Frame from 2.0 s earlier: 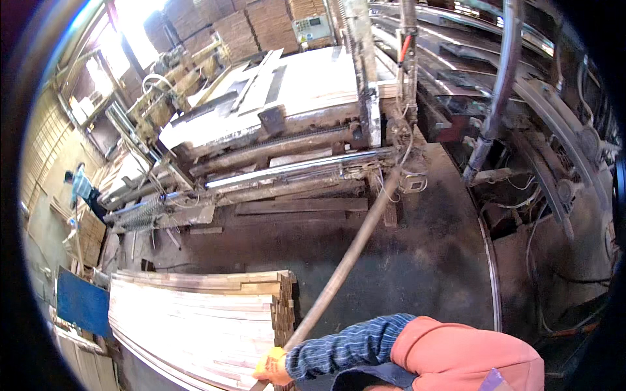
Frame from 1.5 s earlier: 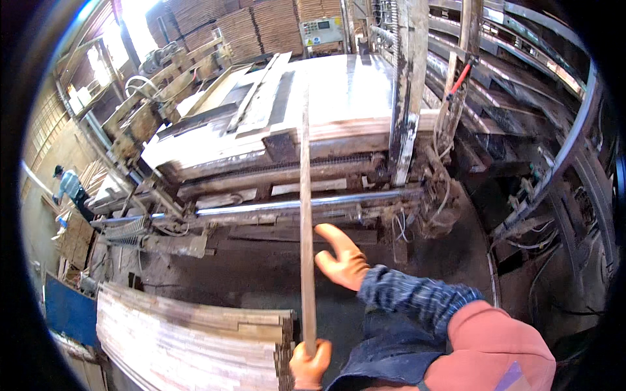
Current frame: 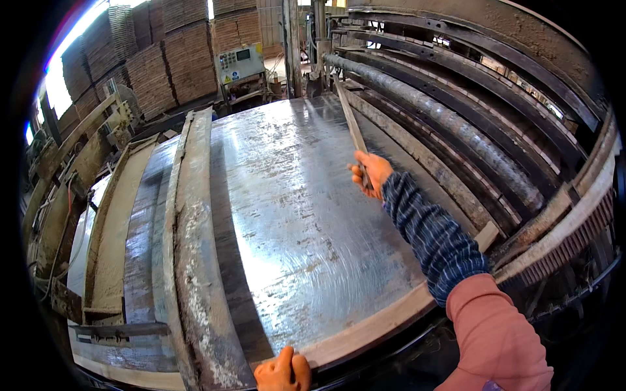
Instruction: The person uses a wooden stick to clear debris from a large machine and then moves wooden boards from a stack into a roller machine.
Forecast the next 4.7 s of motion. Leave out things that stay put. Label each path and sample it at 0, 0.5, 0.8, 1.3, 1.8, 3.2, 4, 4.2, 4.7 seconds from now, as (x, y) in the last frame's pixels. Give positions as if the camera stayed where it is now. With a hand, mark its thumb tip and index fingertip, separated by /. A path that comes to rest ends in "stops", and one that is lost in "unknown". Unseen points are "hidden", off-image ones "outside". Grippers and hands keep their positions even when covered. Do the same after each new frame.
long thin wooden stick: (352, 125) (350, 112) (352, 124) (360, 126) (379, 134) outside hidden hidden hidden
left hand: (298, 358)/(291, 351) (296, 361)/(289, 353) (295, 361)/(288, 353) (296, 362)/(289, 353) (298, 361)/(290, 354) outside/(487, 357) unknown
right hand: (354, 153)/(352, 160) (338, 125)/(333, 130) (342, 142)/(336, 148) (357, 143)/(350, 148) (390, 147)/(379, 156) outside unknown

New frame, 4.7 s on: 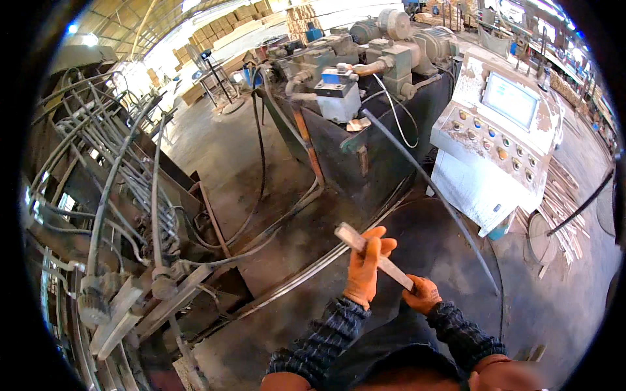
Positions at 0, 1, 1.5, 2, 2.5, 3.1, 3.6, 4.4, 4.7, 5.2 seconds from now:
long thin wooden stick: (385, 265) (399, 170) (400, 172) (402, 167) (402, 167) (416, 180) (274, 135) (212, 98) (211, 86) (200, 75)
left hand: (376, 242)/(380, 230) (394, 154)/(390, 157) (399, 184)/(389, 175) (364, 334)/(351, 328) (360, 330)/(345, 334) (338, 339)/(336, 339) (256, 220)/(257, 224) (207, 182)/(210, 187) (195, 137)/(194, 141) (207, 150)/(209, 151)
right hand: (405, 293)/(405, 280) (469, 282)/(469, 285) (459, 259)/(459, 260) (458, 266)/(457, 268) (443, 231)/(453, 215) (424, 220)/(427, 218) (301, 176)/(302, 175) (230, 121)/(231, 123) (226, 104)/(227, 107) (206, 85)/(207, 87)

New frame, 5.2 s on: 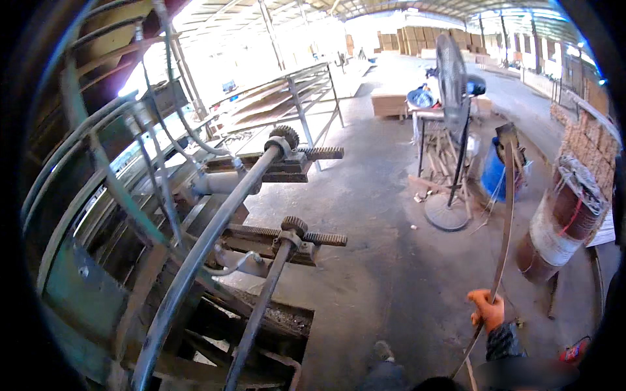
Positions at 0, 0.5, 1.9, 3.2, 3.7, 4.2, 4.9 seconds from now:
long thin wooden stick: (502, 264) (437, 154) (261, 137) (182, 166) (168, 176) (160, 182) (161, 182)
left hand: (339, 389)/outside (354, 314)/(357, 317) (280, 158)/(276, 164) (245, 190)/(247, 192) (208, 185)/(211, 188) (202, 182)/(204, 185) (207, 180)/(209, 183)
right hand: (477, 292)/(474, 297) (422, 171)/(421, 171) (274, 168)/(272, 171) (193, 165)/(192, 170) (170, 176)/(168, 180) (161, 178)/(160, 181) (161, 181)/(160, 184)

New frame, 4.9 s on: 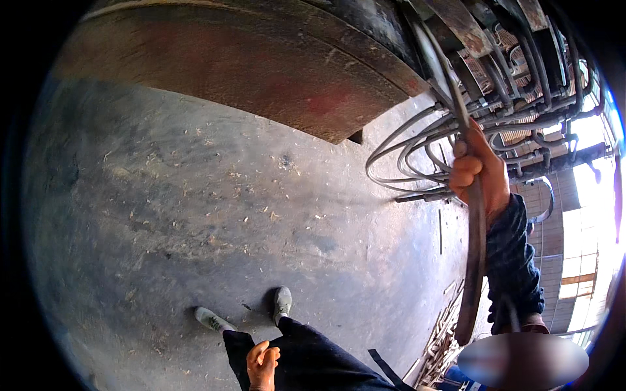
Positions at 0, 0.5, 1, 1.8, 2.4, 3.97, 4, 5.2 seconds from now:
long thin wooden stick: (469, 147) (456, 160) (462, 152) (469, 142) (441, 152) (154, 258) (128, 243) hidden
left hand: (274, 349)/(272, 343) (296, 341)/(293, 335) (480, 327)/(468, 280) (477, 340)/(458, 287) (409, 373)/(398, 325) unknown
right hand: (474, 135)/(462, 124) (465, 140)/(454, 126) (475, 146)/(464, 132) (471, 122)/(458, 128) (443, 169)/(431, 162) (160, 241)/(149, 237) (134, 224)/(126, 225) (39, 155)/(41, 157)

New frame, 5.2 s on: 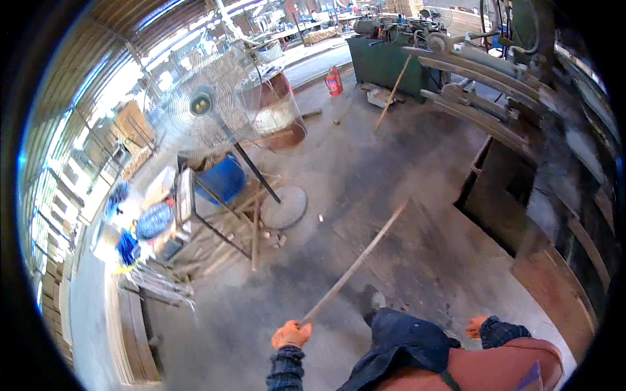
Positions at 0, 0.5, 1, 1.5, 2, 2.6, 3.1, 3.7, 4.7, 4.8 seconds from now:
long thin wooden stick: (357, 262) (333, 192) (355, 130) (389, 100) (376, 60) (393, 66) (402, 66) (405, 75) hidden hidden
left hand: (308, 329)/(297, 329) (290, 247)/(288, 254) (324, 158)/(323, 163) (356, 111)/(355, 116) (352, 50)/(352, 51) (390, 55)/(389, 55) (397, 56)/(396, 56) (395, 64)/(392, 65) (456, 53)/(454, 53) (458, 51)/(455, 51)
right hand: (465, 328)/(464, 329) (386, 188)/(386, 193) (420, 245)/(418, 248) (390, 104)/(389, 106) (432, 144)/(434, 148) (462, 92)/(462, 93) (470, 97)/(470, 99) (487, 85)/(487, 89) stops

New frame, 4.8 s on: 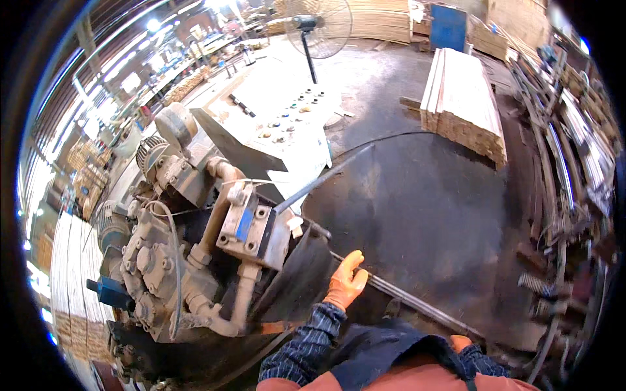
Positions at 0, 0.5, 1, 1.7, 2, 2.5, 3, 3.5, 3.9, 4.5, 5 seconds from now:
left hand: (364, 270)/(356, 251) (325, 155)/(307, 144) (308, 141)/(290, 131) (418, 151)/(418, 142) (421, 158)/(420, 153) (405, 151)/(401, 150) (363, 161)/(359, 163) (356, 112)/(355, 112) (360, 85)/(360, 84) (350, 56)/(350, 57) (366, 53)/(366, 55)
right hand: (453, 341)/(454, 338) (472, 244)/(473, 244) (445, 167)/(448, 171) (451, 188)/(453, 198) (454, 193)/(455, 204) (463, 192)/(464, 201) (441, 139)/(443, 145) (424, 103)/(425, 107) (415, 83)/(417, 85) (408, 67)/(409, 68) (399, 37)/(398, 39)

